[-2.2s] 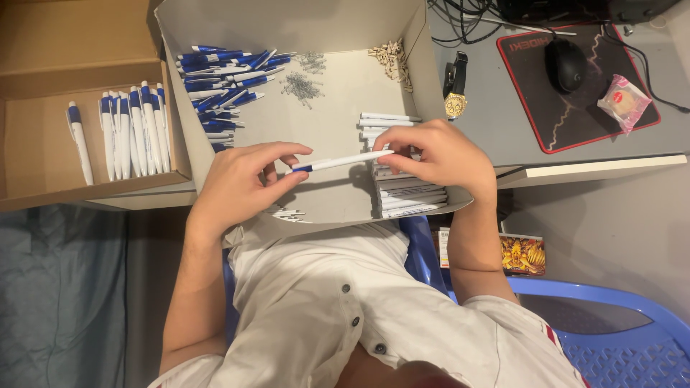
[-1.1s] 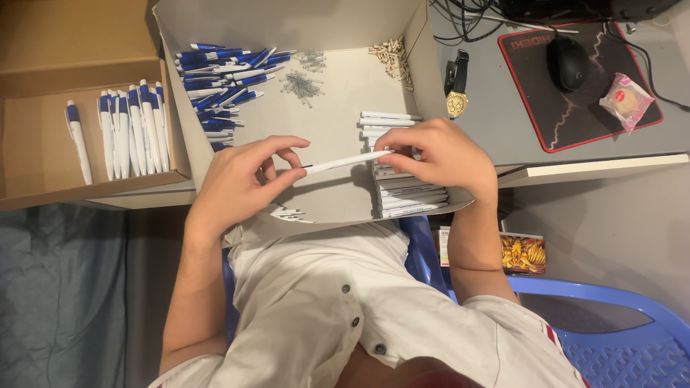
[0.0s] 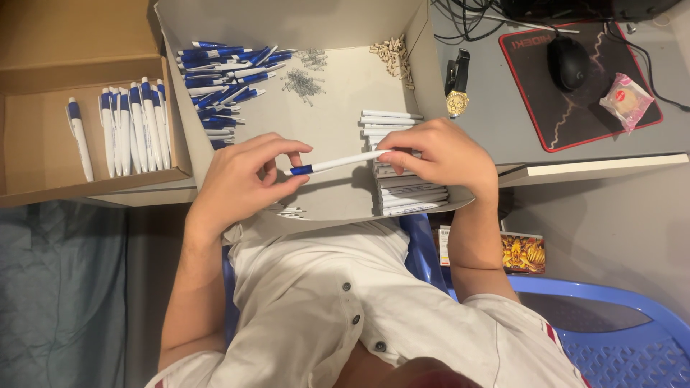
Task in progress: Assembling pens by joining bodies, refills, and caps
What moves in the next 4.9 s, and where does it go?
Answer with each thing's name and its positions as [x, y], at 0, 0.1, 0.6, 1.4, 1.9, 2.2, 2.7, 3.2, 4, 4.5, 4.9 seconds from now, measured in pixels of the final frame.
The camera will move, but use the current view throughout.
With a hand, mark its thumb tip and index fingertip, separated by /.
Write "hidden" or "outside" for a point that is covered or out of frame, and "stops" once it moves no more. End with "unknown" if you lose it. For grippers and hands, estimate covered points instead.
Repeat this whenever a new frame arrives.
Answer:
white pen with blue cap: [339, 163] [334, 163] [229, 114] [61, 88] [94, 121] [115, 136] [128, 124] stops
thin white ink refill: hidden hidden hidden hidden hidden hidden hidden hidden hidden [306, 163] [372, 149]
left hand: [300, 178]/[308, 155] [300, 177]/[307, 160] [200, 122]/[187, 113] [7, 24]/[33, 48] [91, 77]/[85, 58] [114, 95]/[104, 79] [113, 68]/[106, 46] [276, 189]/[276, 183] [269, 211]/[264, 207] [305, 178]/[301, 176] [362, 133]/[368, 139]
right hand: [383, 152]/[384, 163] [383, 152]/[384, 162] [388, 155]/[385, 161] [394, 178]/[388, 178] [387, 175]/[386, 176] [387, 174]/[386, 176] [387, 176]/[386, 177] [387, 175]/[385, 173] [387, 175]/[386, 174] [386, 174]/[389, 173] [387, 174]/[383, 161]

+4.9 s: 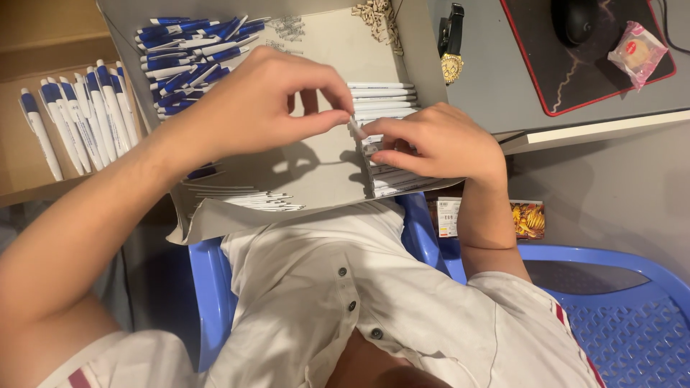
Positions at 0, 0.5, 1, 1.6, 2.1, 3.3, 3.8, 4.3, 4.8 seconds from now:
thin white ink refill: [356, 129] [373, 142] [367, 144] [366, 145] [380, 120] [371, 122] [371, 123] [372, 131] [380, 143]
small metal spring: hidden hidden hidden hidden hidden [336, 89] [342, 93] [353, 109] [364, 135]
left hand: [341, 114]/[348, 120] [305, 66]/[316, 57] [273, 29]/[272, 35] [290, 37]/[278, 39] [302, 24]/[296, 29] [290, 68]/[299, 78] [297, 71]/[300, 86] [301, 83]/[318, 99] [320, 96]/[327, 94]
right hand: [375, 154]/[371, 139] [378, 145]/[408, 153] [378, 148]/[407, 157] [378, 150]/[405, 157] [387, 130]/[411, 141] [384, 135]/[404, 143] [385, 136]/[404, 145] [382, 140]/[403, 148] [379, 148]/[395, 154]

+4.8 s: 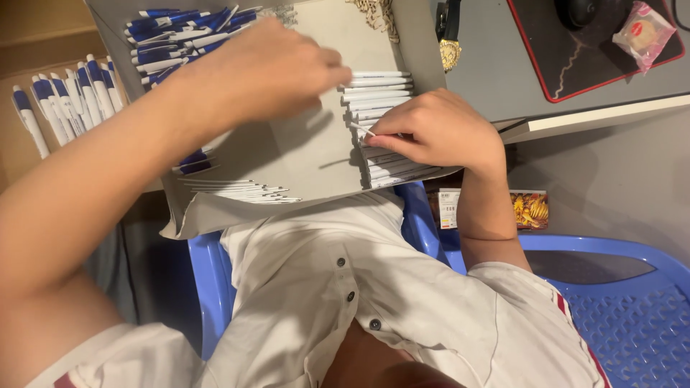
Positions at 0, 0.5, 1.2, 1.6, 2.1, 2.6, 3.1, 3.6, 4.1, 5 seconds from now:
thin white ink refill: [373, 134] [369, 148] [368, 145] [367, 144] [370, 144] [369, 135] [365, 101] [353, 93] [351, 90] [323, 82]
small metal spring: [357, 126] [347, 154] [345, 144] [345, 142] [350, 138] [356, 123] [340, 83] [320, 97] [317, 96] [311, 96]
white pen barrel: [378, 74] [378, 74] [372, 73] [355, 57] [310, 58] [293, 112] stops
left hand: [310, 87]/[319, 85] [330, 73]/[330, 68] [330, 67]/[329, 65] [320, 48]/[322, 43] [299, 49]/[290, 46] [287, 95]/[275, 100] [294, 105]/[288, 102] [295, 103]/[293, 99] [295, 101]/[294, 100] [297, 100]/[298, 101]
right hand: [373, 139]/[389, 145] [369, 151]/[371, 148] [369, 148]/[381, 149] [368, 150]/[379, 148] [368, 149]/[388, 151] [372, 140]/[384, 146] [380, 125]/[370, 104] [380, 87]/[375, 94] [372, 84]/[362, 91] [367, 53]/[389, 71]

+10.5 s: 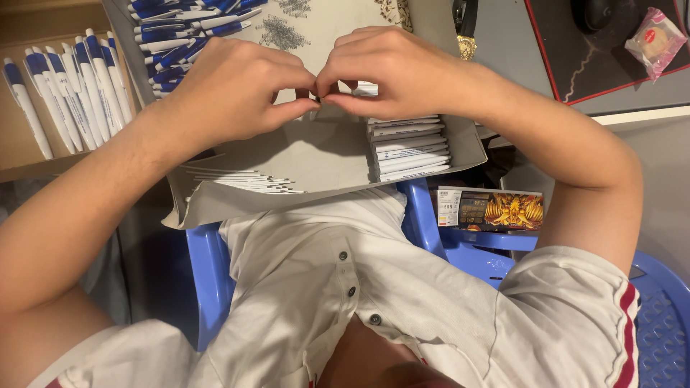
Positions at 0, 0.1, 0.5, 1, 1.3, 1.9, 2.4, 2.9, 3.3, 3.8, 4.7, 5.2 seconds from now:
white pen barrel: [316, 109] [316, 109] [314, 108] [314, 107] [314, 106] [317, 98] [320, 97] [319, 97] [319, 97] [321, 100] [338, 91] [340, 89]
small beige plastic click piece: [319, 98] [319, 98] [316, 96] [317, 94] hidden hidden hidden hidden hidden hidden [311, 84] hidden
blue pen cap with white clip: hidden hidden hidden hidden hidden hidden hidden hidden hidden [229, 47] [287, 85] [292, 89]
left hand: [309, 99]/[306, 100] [308, 99]/[305, 100] [306, 97]/[303, 98] [308, 98]/[304, 96] [303, 94]/[306, 88] [202, 24]/[190, 33] [204, 58]/[189, 38] [192, 44]/[178, 38] [195, 34]/[193, 33] [227, 37]/[225, 28] [276, 91]/[287, 76] [280, 93]/[292, 80]
right hand: [325, 97]/[325, 97] [324, 96]/[324, 97] [321, 95]/[323, 95] [320, 88]/[324, 90] [319, 88]/[323, 86] [321, 84]/[328, 77] [327, 85]/[330, 78] [325, 87]/[329, 78] [326, 87]/[328, 77] [330, 99]/[325, 88] [339, 99]/[331, 95] [341, 93]/[334, 96]

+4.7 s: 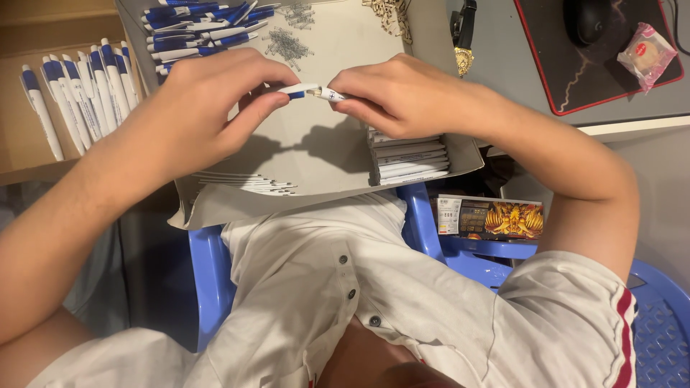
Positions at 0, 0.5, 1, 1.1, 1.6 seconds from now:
blue pen cap with white clip: [293, 92] [298, 95] [304, 98] [305, 100] [310, 106]
left hand: [283, 97]/[293, 83] [287, 99]/[298, 87] [292, 103]/[305, 91] [294, 104]/[306, 92] [301, 111]/[312, 100]

